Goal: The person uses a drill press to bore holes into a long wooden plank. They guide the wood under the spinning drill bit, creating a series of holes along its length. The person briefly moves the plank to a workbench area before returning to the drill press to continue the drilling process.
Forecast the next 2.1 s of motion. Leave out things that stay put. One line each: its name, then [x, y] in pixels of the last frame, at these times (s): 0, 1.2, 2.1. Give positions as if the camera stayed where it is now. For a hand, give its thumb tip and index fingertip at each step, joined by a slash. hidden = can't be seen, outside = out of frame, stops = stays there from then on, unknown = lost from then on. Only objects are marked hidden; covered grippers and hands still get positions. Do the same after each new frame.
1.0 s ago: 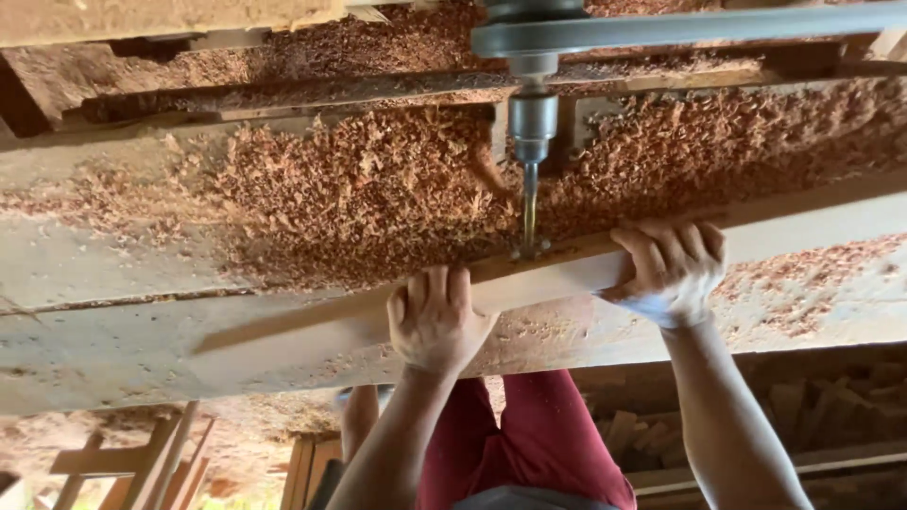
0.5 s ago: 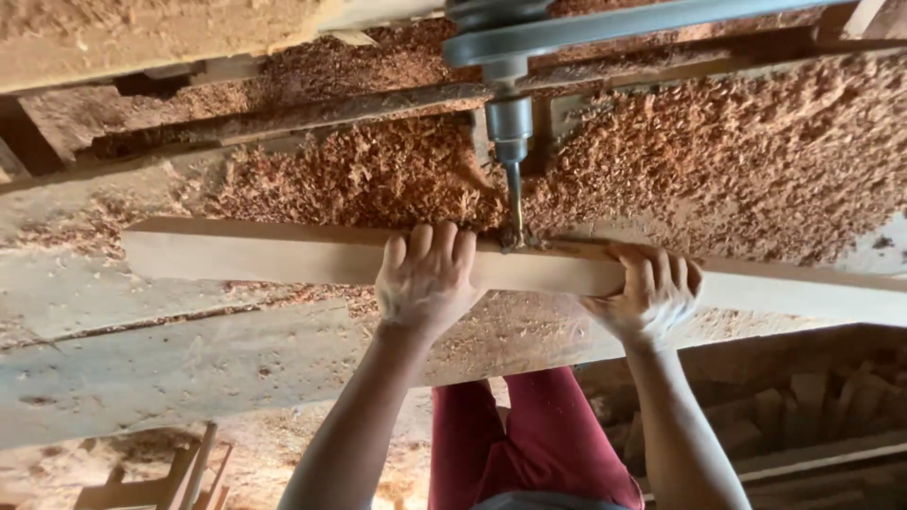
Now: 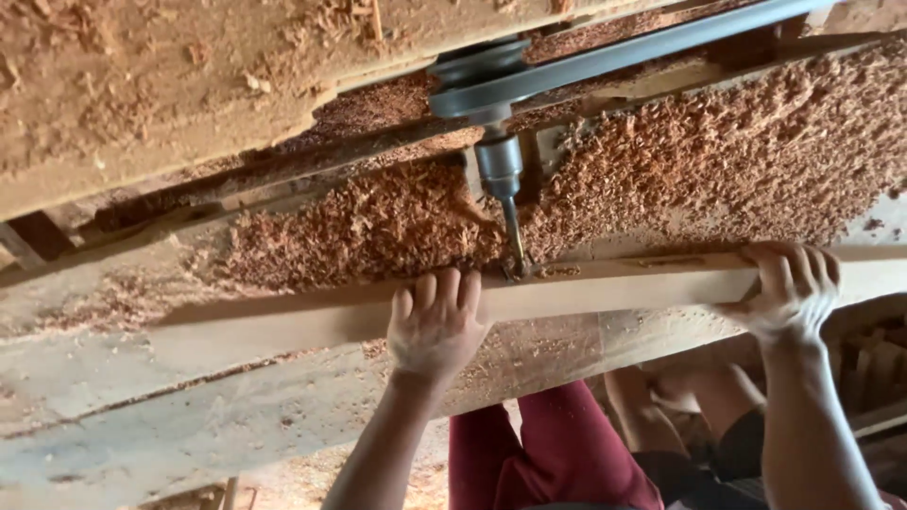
long wooden plank: [546, 293] [573, 279] [584, 279]
left hand: [470, 293]/[461, 286] [416, 334]/[358, 315] [371, 350]/[335, 343]
right hand: [697, 290]/[751, 247] [657, 277]/[712, 221] [696, 247]/[683, 236]

